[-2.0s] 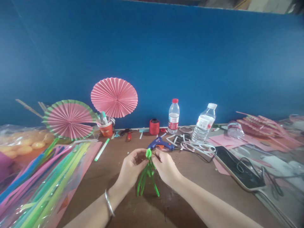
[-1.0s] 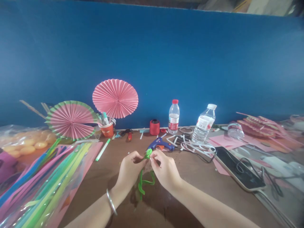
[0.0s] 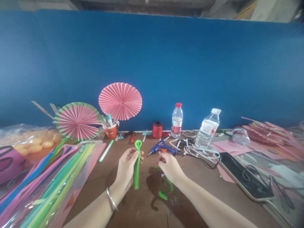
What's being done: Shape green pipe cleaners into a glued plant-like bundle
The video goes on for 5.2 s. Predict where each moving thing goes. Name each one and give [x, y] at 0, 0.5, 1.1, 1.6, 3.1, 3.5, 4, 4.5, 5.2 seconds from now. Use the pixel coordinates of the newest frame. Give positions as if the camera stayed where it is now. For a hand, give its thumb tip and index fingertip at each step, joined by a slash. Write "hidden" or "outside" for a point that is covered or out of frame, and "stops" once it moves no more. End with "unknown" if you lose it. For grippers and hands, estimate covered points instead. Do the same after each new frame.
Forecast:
curly green pipe cleaner: [167, 186] [176, 199] stops
folded green pipe cleaner: [137, 165] [143, 172] [143, 180] [144, 179] [144, 164] [141, 168] [140, 151] [147, 143] [147, 151]
looped green pipe cleaner: [138, 165] [145, 173] [155, 179] [153, 182] [166, 181] [165, 188] [158, 187] [156, 190] [156, 190]
left hand: [139, 152]/[138, 150] [148, 159]/[145, 158] [149, 159]/[150, 163] [151, 165]/[148, 160] [146, 158]/[147, 159] [145, 156]/[146, 157] [142, 134]/[143, 137] [151, 128]/[148, 125] [158, 136]/[161, 131]
right hand: [163, 164]/[159, 164] [157, 158]/[154, 155] [153, 159]/[153, 165] [156, 161]/[156, 155] [153, 161]/[149, 158] [150, 166]/[150, 169] [153, 172]/[149, 172] [155, 127]/[155, 134] [163, 128]/[163, 133]

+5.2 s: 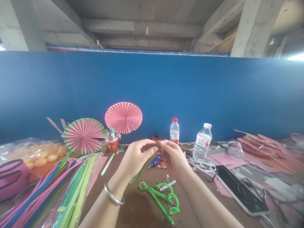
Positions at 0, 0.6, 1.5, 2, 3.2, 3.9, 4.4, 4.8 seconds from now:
folded green pipe cleaner: [147, 162] [150, 146] [155, 148] [156, 147] [153, 152] [154, 151] [142, 148] [138, 146]
left hand: [156, 149]/[159, 145] [143, 146]/[146, 145] [154, 144]/[155, 147] [155, 145]/[158, 150] [152, 142]/[152, 139] [154, 144]/[154, 144] [136, 135]/[135, 137] [126, 134]/[125, 135]
right hand: [161, 142]/[161, 146] [161, 146]/[163, 148] [155, 148]/[154, 161] [157, 149]/[155, 162] [154, 152]/[149, 164] [156, 151]/[154, 169] [148, 156]/[148, 170] [154, 152]/[153, 157]

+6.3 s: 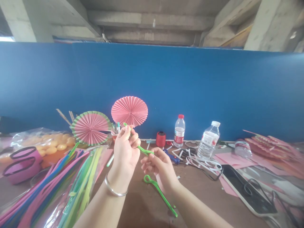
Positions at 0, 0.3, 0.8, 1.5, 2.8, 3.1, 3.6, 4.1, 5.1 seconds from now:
folded green pipe cleaner: [142, 149] [147, 154] [144, 152] [140, 151] [135, 152] [136, 152] [147, 151] [168, 137] [173, 142]
left hand: [133, 126]/[131, 131] [144, 128]/[143, 133] [138, 127]/[138, 131] [131, 124]/[129, 128] [122, 123]/[123, 129] [126, 123]/[124, 127] [146, 128]/[146, 133] [159, 141]/[163, 148] [152, 150]/[159, 153]
right hand: [151, 153]/[151, 157] [152, 151]/[148, 167] [149, 156]/[153, 166] [148, 157]/[151, 169] [148, 158]/[149, 175] [147, 162]/[146, 178] [153, 154]/[147, 160] [165, 142]/[163, 145] [171, 137]/[171, 140]

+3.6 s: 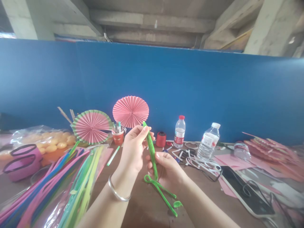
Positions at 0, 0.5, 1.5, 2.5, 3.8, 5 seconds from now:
folded green pipe cleaner: [152, 149] [173, 137] [177, 142] [172, 147] [142, 159] [142, 171]
looped green pipe cleaner: [161, 191] [161, 191] [161, 191] [161, 191] [164, 167] [152, 166]
left hand: [149, 128]/[149, 133] [161, 141]/[165, 148] [154, 150]/[160, 153] [159, 155]/[159, 158] [145, 161]/[140, 163] [148, 145]/[152, 145]
right hand: [155, 154]/[148, 159] [167, 142]/[165, 145] [173, 137]/[172, 141] [174, 136]/[170, 142] [161, 155]/[161, 157] [150, 156]/[153, 159]

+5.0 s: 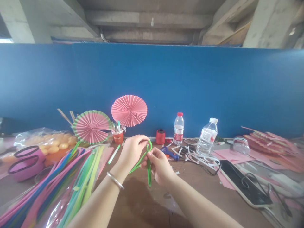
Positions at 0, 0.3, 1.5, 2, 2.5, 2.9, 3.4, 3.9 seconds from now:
looped green pipe cleaner: [149, 161] [150, 159] [151, 157] [154, 151] [152, 150] stops
left hand: [146, 142]/[150, 142] [145, 141]/[147, 145] [146, 138]/[147, 142] [153, 147]/[156, 145] [151, 142]/[149, 143] [150, 142]/[150, 141] [147, 140]/[149, 138] [147, 137]/[146, 140]
right hand: [147, 152]/[151, 156] [147, 152]/[151, 157] [147, 151]/[147, 156] [152, 147]/[153, 153] [151, 148]/[152, 154] stops

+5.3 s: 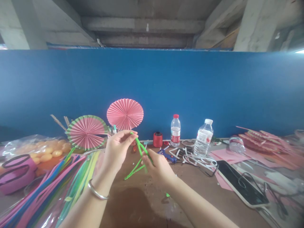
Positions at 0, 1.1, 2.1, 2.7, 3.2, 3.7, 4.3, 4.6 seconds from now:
folded green pipe cleaner: [135, 170] [141, 143] [156, 147] [153, 148] [149, 142] [150, 138] [143, 134] [143, 135]
looped green pipe cleaner: [142, 148] [172, 134] [166, 146] [165, 149] [166, 145] [170, 142] [163, 140] [164, 137]
left hand: [137, 135]/[136, 134] [140, 150]/[140, 149] [157, 150]/[156, 147] [157, 142]/[155, 132] [153, 138]/[154, 135] [149, 135]/[148, 136] [144, 133]/[141, 132] [146, 134]/[144, 133]
right hand: [145, 157]/[142, 160] [175, 133]/[170, 133] [165, 138]/[160, 142] [159, 146]/[155, 147] [161, 142]/[158, 142] [172, 136]/[170, 137] [166, 138]/[164, 142] [169, 136]/[167, 138]

